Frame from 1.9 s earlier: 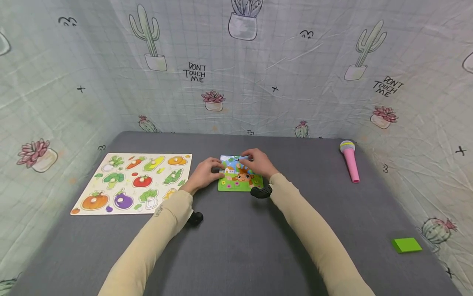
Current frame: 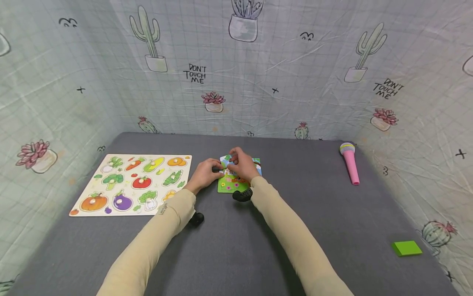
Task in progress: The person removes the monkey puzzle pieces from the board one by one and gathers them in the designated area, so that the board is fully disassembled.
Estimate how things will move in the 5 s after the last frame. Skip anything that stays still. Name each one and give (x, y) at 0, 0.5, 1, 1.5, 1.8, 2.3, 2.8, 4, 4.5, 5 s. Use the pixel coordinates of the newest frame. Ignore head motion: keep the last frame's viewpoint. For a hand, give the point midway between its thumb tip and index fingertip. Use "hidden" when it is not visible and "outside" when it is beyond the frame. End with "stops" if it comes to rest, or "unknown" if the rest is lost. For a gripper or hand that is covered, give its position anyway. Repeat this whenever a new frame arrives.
sky and leaves corner puzzle piece: (227, 161) (226, 161) (247, 153) (270, 152) stops
right hand: (227, 160) (226, 161) (248, 155) (270, 152) (274, 153) (272, 155) (272, 154) (272, 159) (269, 156) (240, 162)

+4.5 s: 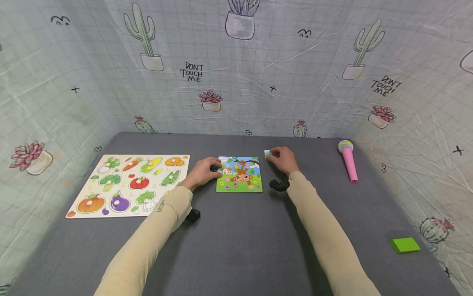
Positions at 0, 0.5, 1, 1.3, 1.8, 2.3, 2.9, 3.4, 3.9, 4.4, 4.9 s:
monkey tail puzzle piece: (239, 162) (239, 162) hidden hidden hidden hidden (237, 160) (239, 162) (239, 160) (247, 158) (264, 152)
right hand: (267, 155) (239, 161) (232, 165) (231, 165) (231, 166) (231, 165) (233, 162) (236, 165) (235, 162) (243, 159) (263, 152)

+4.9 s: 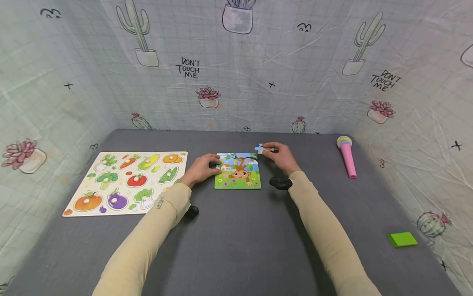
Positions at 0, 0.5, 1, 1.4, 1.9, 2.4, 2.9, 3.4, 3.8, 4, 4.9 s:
monkey tail puzzle piece: (263, 149) (281, 150) (282, 151) (281, 151) (281, 152) (280, 151) (285, 151) stops
right hand: (262, 150) (282, 149) (283, 152) (284, 153) (285, 151) (284, 148) (254, 156) (246, 163) stops

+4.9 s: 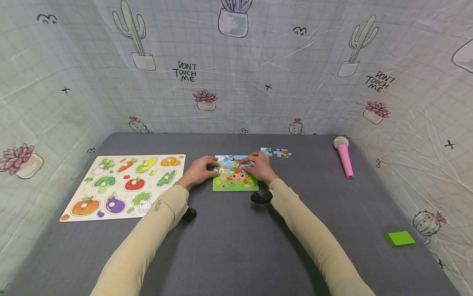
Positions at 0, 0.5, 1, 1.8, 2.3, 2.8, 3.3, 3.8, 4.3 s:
tree branch corner puzzle piece: (248, 163) (248, 161) (249, 159) (267, 155) (290, 149) (301, 153) stops
right hand: (241, 166) (241, 165) (243, 160) (262, 154) (288, 149) (303, 152) stops

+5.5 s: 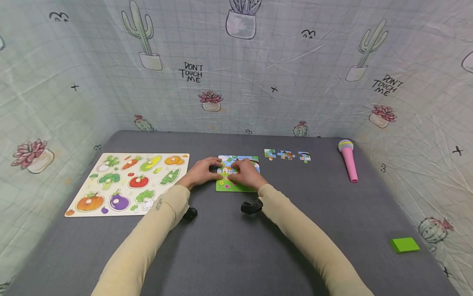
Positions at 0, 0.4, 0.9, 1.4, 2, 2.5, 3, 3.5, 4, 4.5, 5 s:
little house puzzle piece: (226, 172) (226, 172) (228, 170) (229, 170) (228, 170) (251, 167) (269, 170) (274, 169) (271, 166) stops
right hand: (229, 175) (227, 172) (228, 172) (228, 170) (225, 171) (246, 167) (267, 169) (272, 167) stops

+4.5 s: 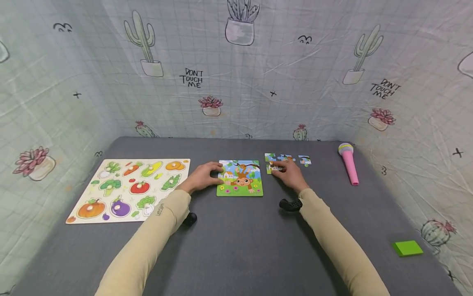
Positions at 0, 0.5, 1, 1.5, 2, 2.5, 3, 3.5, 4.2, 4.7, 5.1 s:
right hand: (271, 169) (271, 170) (269, 166) (241, 172) (238, 178) (238, 178) (236, 177) (235, 179) (234, 175) (235, 176) (238, 171)

